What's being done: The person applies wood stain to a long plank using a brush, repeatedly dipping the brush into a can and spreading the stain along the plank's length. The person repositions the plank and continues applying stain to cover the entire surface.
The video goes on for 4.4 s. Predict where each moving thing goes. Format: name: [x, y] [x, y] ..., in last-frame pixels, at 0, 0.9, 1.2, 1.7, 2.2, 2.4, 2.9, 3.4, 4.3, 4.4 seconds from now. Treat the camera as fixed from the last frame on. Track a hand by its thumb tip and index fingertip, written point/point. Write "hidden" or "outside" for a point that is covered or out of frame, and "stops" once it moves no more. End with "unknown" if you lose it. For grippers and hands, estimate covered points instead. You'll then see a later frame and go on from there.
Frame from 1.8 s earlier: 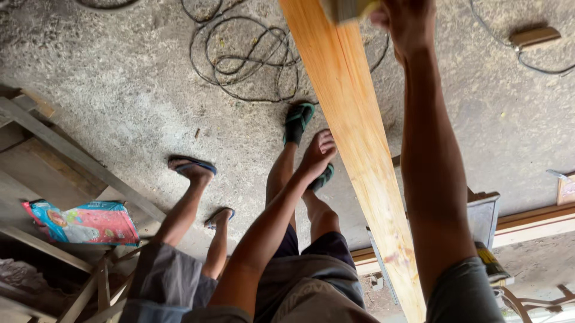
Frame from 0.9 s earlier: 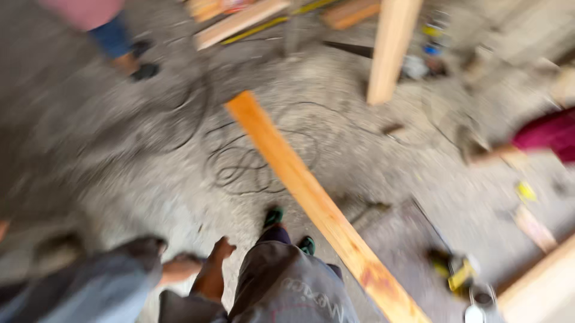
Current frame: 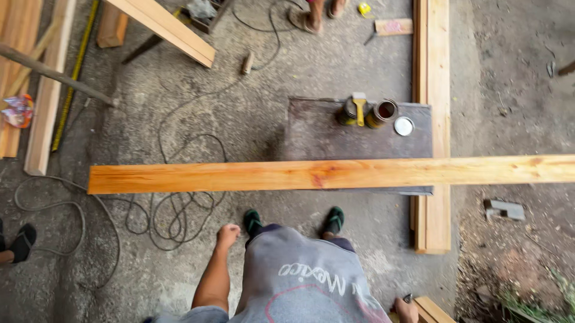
long stained wooden plank: [350, 173] [350, 173] [379, 197] [377, 212] [364, 218] [370, 212] [382, 209] stops
yellow paintbrush with black handle tip: [407, 300] [489, 253] [473, 218] [482, 218] [477, 221] [496, 230] [462, 211] [395, 184] [392, 142] [401, 157]
left hand: [243, 225]/[240, 232] [280, 224]/[276, 226] [278, 222]/[278, 220] [284, 218]/[281, 222] [288, 200]/[281, 210] [307, 190]/[290, 196] [396, 207]/[389, 216] [400, 184]/[398, 192] [392, 147]/[394, 151] [402, 164]/[403, 166]
right hand: [393, 290]/[395, 295] [486, 232]/[482, 234] [482, 208]/[477, 208] [475, 206]/[475, 210] [474, 201]/[471, 209] [487, 212]/[486, 218] [453, 212]/[459, 206] [436, 210]/[438, 190] [457, 219]/[460, 212] [455, 216]/[457, 207]

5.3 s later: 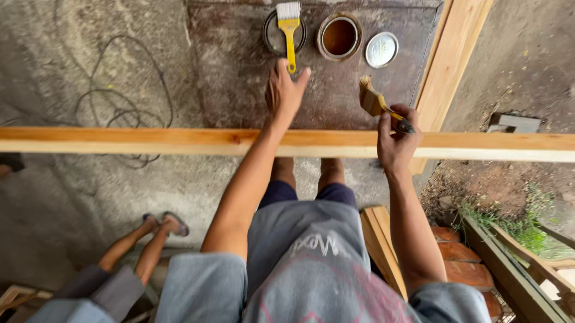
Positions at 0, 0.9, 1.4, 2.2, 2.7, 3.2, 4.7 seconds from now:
yellow paintbrush with black handle tip: [385, 108] [397, 25] [404, 68] outside outside hidden [572, 206]
left hand: [305, 74]/[288, 67] [251, 133]/[237, 112] [253, 133]/[241, 111] [379, 175]/[390, 151] [378, 173]/[388, 154] [378, 175]/[386, 155] [369, 188]/[380, 160]
right hand: [385, 112]/[391, 105] [407, 17]/[401, 26] [417, 70]/[419, 68] outside outside unknown

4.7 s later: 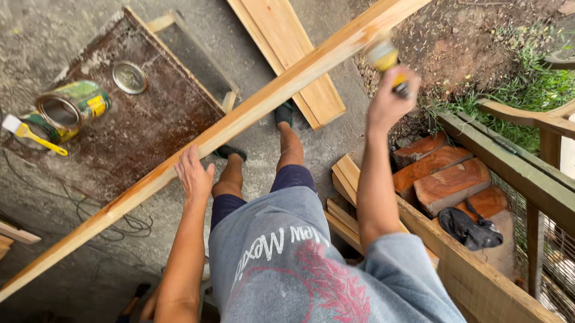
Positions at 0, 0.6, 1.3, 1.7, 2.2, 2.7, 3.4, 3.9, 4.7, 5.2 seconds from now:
yellow paintbrush with black handle tip: [388, 65] [397, 49] [212, 193] [159, 223] [118, 236] [103, 227] [104, 252] [87, 234] [51, 2] outside
left hand: [213, 168]/[191, 146] [223, 186]/[199, 173] [227, 255]/[228, 252] [198, 284]/[191, 279] [117, 278]/[106, 273] [90, 264]/[69, 262] [93, 250]/[72, 243] [93, 249]/[101, 248] [131, 256]/[132, 257] [136, 257]/[136, 257]
right hand: [387, 68]/[387, 68] [391, 52]/[391, 56] [214, 196]/[217, 189] [161, 227]/[164, 219] [124, 242]/[129, 238] [106, 230]/[110, 228] [102, 253]/[105, 250] [82, 240]/[87, 236] [48, 0]/[55, 3] outside

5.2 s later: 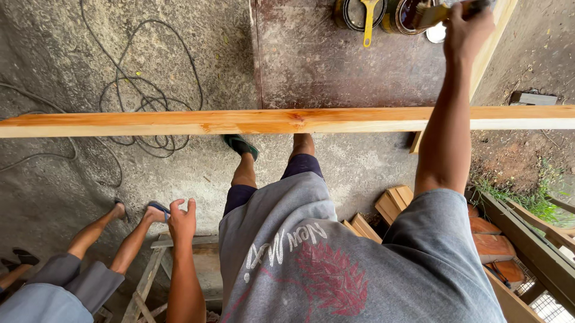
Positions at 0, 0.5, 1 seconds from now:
yellow paintbrush with black handle tip: [447, 13] [319, 107] [234, 138]
left hand: [193, 200]/[181, 200] [173, 198]/[165, 195] [96, 207]/[83, 196]
right hand: [456, 6]/[456, 9] [327, 115]/[331, 111] [232, 142]/[235, 140]

